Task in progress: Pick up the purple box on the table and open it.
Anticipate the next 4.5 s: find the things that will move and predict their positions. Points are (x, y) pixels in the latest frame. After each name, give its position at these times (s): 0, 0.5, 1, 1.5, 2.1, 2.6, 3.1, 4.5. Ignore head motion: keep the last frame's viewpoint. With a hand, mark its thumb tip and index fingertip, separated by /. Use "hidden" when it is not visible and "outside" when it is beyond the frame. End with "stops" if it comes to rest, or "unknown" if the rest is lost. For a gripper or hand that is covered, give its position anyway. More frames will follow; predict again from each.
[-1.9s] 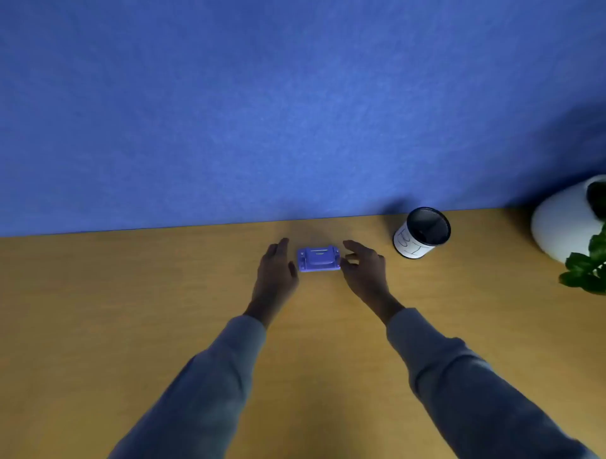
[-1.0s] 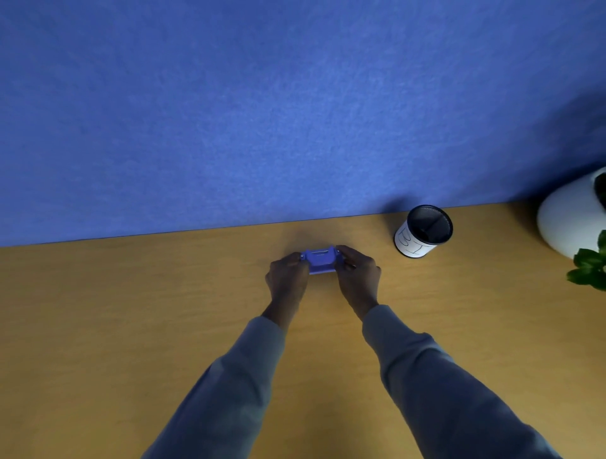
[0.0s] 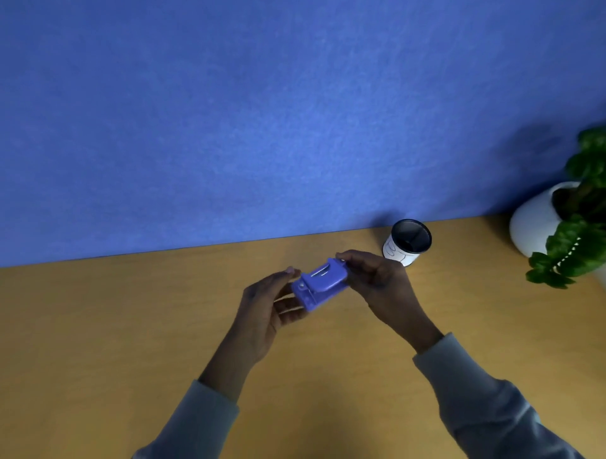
purple hole punch body: (321, 283) (323, 320) (328, 338) (332, 350) (333, 360) (321, 346) (309, 334) (314, 331)
left hand: (294, 272)/(304, 276) (318, 311)/(327, 309) (320, 332)/(329, 325) (324, 342)/(333, 335) (324, 350)/(333, 340) (314, 338)/(324, 333) (300, 324)/(311, 328) (305, 317)/(313, 324)
right hand: (344, 275)/(339, 256) (334, 297)/(326, 271) (342, 301)/(331, 299) (336, 316)/(323, 317) (314, 320)/(319, 325) (303, 302)/(300, 322) (333, 370)/(318, 350) (332, 329)/(318, 308)

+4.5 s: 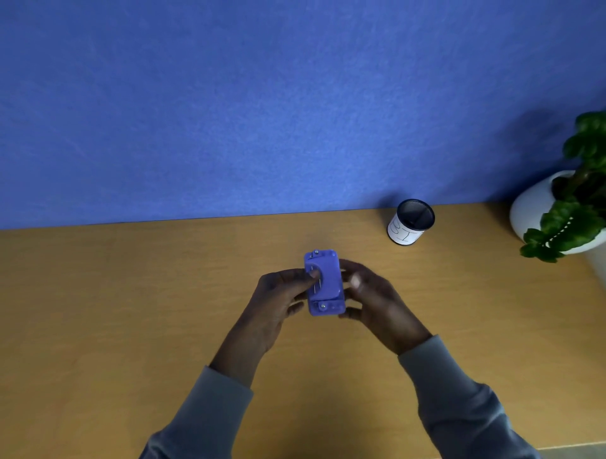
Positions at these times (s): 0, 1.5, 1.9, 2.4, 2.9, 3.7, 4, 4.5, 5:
purple hole punch body: (325, 282) (340, 287) (339, 276) (340, 277) (339, 275) (340, 275) (340, 273) (339, 269) (331, 262)
left hand: (317, 271)/(324, 277) (327, 272)/(322, 279) (361, 273)/(338, 280) (361, 270)/(341, 286) (360, 269)/(341, 285) (360, 267)/(340, 288) (359, 264)/(340, 290) (358, 261)/(336, 288) (351, 254)/(326, 285)
right hand: (342, 277)/(329, 265) (348, 255)/(319, 255) (346, 255)/(318, 254) (347, 254)/(318, 253) (345, 253)/(315, 253) (346, 252)/(314, 259) (344, 249)/(306, 255) (351, 250)/(314, 248) (348, 280)/(323, 271)

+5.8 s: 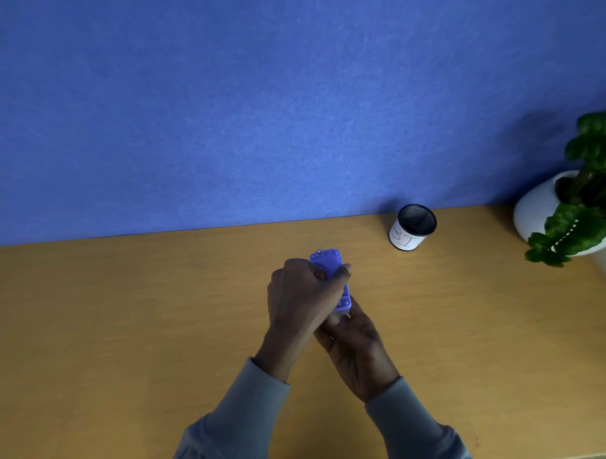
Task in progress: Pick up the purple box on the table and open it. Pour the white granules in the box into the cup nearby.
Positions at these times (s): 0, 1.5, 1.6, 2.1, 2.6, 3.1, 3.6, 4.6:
purple hole punch body: (330, 272) (337, 267) (337, 269) (304, 258) (290, 277) (288, 288) (289, 291) hidden
clear plastic tray: hidden hidden hidden (343, 269) (345, 264) (344, 264) (346, 267) (369, 246)
white granules: hidden hidden hidden (343, 267) (344, 263) (344, 263) (346, 266) (370, 244)
left hand: (348, 262)/(324, 295) (358, 263)/(333, 292) (358, 264)/(333, 292) (317, 243)/(295, 273) (301, 270)/(290, 287) (299, 282)/(286, 297) (300, 287)/(287, 302) (338, 257)/(337, 267)
right hand: (327, 310)/(318, 288) (348, 280)/(325, 272) (348, 279)/(324, 272) (352, 268)/(329, 260) (354, 262)/(328, 254) (354, 262)/(329, 255) (355, 266)/(332, 258) (378, 249)/(356, 239)

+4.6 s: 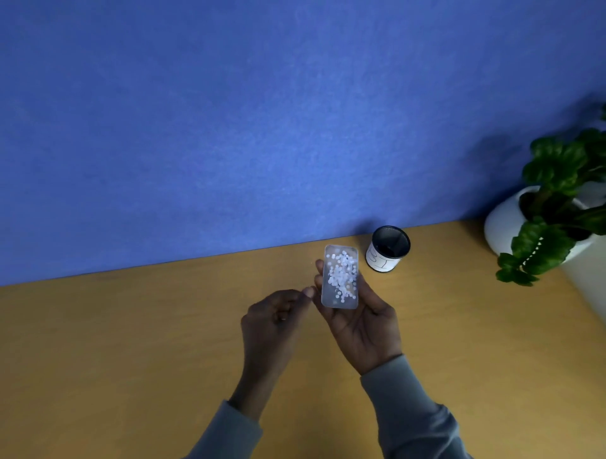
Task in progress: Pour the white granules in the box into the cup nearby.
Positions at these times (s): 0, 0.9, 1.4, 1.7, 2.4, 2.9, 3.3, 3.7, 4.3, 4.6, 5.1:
clear plastic tray: (341, 276) (390, 271) (404, 262) (415, 245) (414, 230) hidden hidden hidden (395, 231) (408, 233) (377, 235)
white granules: (342, 274) (389, 272) (402, 264) (415, 247) (414, 233) hidden hidden hidden (383, 248) stops
left hand: (308, 292)/(308, 303) (359, 269)/(361, 262) (380, 247)/(379, 245) (370, 227)/(370, 232) (353, 265)/(345, 250) (352, 264)/(342, 248) (352, 265)/(342, 248) (352, 264)/(342, 248) (352, 264)/(342, 248) (352, 262)/(341, 246) (337, 226)/(334, 240)
right hand: (350, 281)/(328, 270) (419, 246)/(390, 235) (425, 245)/(414, 238) (436, 230)/(430, 226) (426, 213)/(421, 212) (398, 214)/(385, 221) (378, 220)/(373, 227) (379, 222)/(375, 227) (405, 213)/(391, 217) (427, 213)/(414, 213) (392, 212)/(383, 211)

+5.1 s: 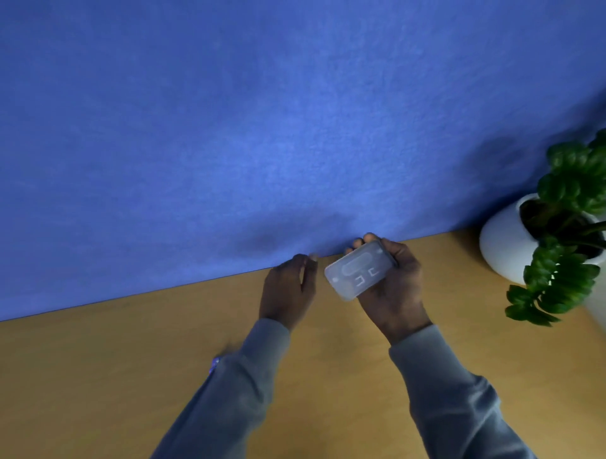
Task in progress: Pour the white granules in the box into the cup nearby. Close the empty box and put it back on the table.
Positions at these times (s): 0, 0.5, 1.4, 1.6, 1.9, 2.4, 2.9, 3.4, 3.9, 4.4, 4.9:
purple hole punch body: (216, 362) (216, 362) (216, 362) (216, 362) (228, 384) (227, 382) (243, 374) (285, 379) (281, 388) (291, 370) (299, 357)
clear plastic tray: (360, 270) (304, 329) (272, 346) (273, 354) (271, 362) (276, 369) (295, 365) hidden hidden hidden hidden
left hand: (311, 254)/(309, 270) (284, 318)/(279, 338) (219, 343)/(228, 368) (205, 359)/(207, 367) (242, 372)/(223, 384) (239, 371)/(228, 397) (246, 370)/(236, 391) (296, 379)/(279, 405) (292, 390)/(271, 414) (267, 362)/(259, 377) (276, 383)/(287, 384)
right hand: (378, 238)/(367, 239) (311, 290)/(297, 299) (278, 300)/(243, 302) (274, 306)/(240, 314) (273, 314)/(238, 320) (277, 321)/(242, 328) (300, 328)/(262, 326) (282, 342)/(243, 337) (287, 347)/(244, 348) (302, 327)/(266, 329) (317, 322)/(283, 320)

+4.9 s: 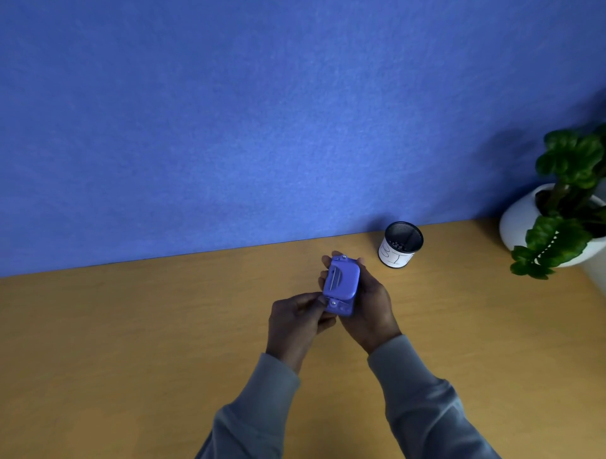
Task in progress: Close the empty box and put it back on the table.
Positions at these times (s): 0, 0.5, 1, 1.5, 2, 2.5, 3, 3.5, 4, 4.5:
purple hole punch body: (341, 285) (333, 287) (335, 283) (333, 288) (317, 277) (320, 275) (319, 274) (313, 262) (314, 267) (314, 269)
left hand: (326, 295)/(335, 292) (311, 290)/(320, 292) (317, 293)/(318, 277) (311, 292)/(313, 276) (298, 281)/(299, 271) (306, 284)/(300, 264) (306, 284)/(303, 267) (298, 274)/(298, 264) (298, 275)/(298, 267) (298, 277)/(304, 276)
right hand: (356, 261)/(330, 258) (350, 263)/(333, 267) (361, 276)/(347, 269) (350, 269)/(337, 272) (348, 279)/(332, 270) (346, 278)/(336, 268) (345, 277)/(336, 267) (336, 268)/(330, 259) (334, 272)/(330, 267) (336, 276)/(328, 277)

